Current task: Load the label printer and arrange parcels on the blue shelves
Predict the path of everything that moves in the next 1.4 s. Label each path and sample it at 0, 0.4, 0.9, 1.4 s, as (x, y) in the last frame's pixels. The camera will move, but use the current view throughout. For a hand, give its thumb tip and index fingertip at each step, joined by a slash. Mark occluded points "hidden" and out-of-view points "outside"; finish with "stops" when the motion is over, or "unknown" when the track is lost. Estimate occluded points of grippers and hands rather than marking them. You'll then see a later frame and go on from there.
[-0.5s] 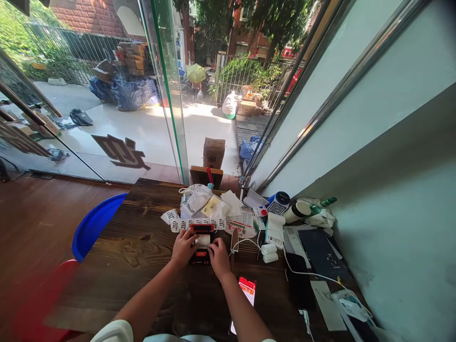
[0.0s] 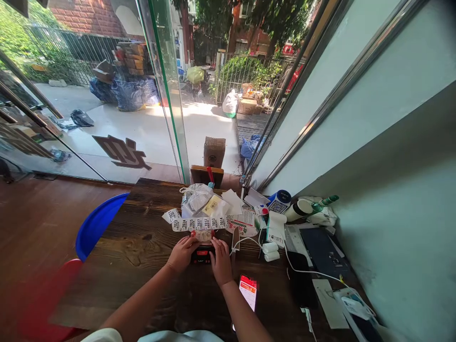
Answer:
left hand: (189, 248)/(201, 242) (188, 254)/(201, 246) (175, 248)/(174, 253) (183, 222)/(181, 222)
right hand: (212, 251)/(209, 240) (212, 251)/(209, 238) (238, 307)/(257, 306) (238, 308)/(254, 303)

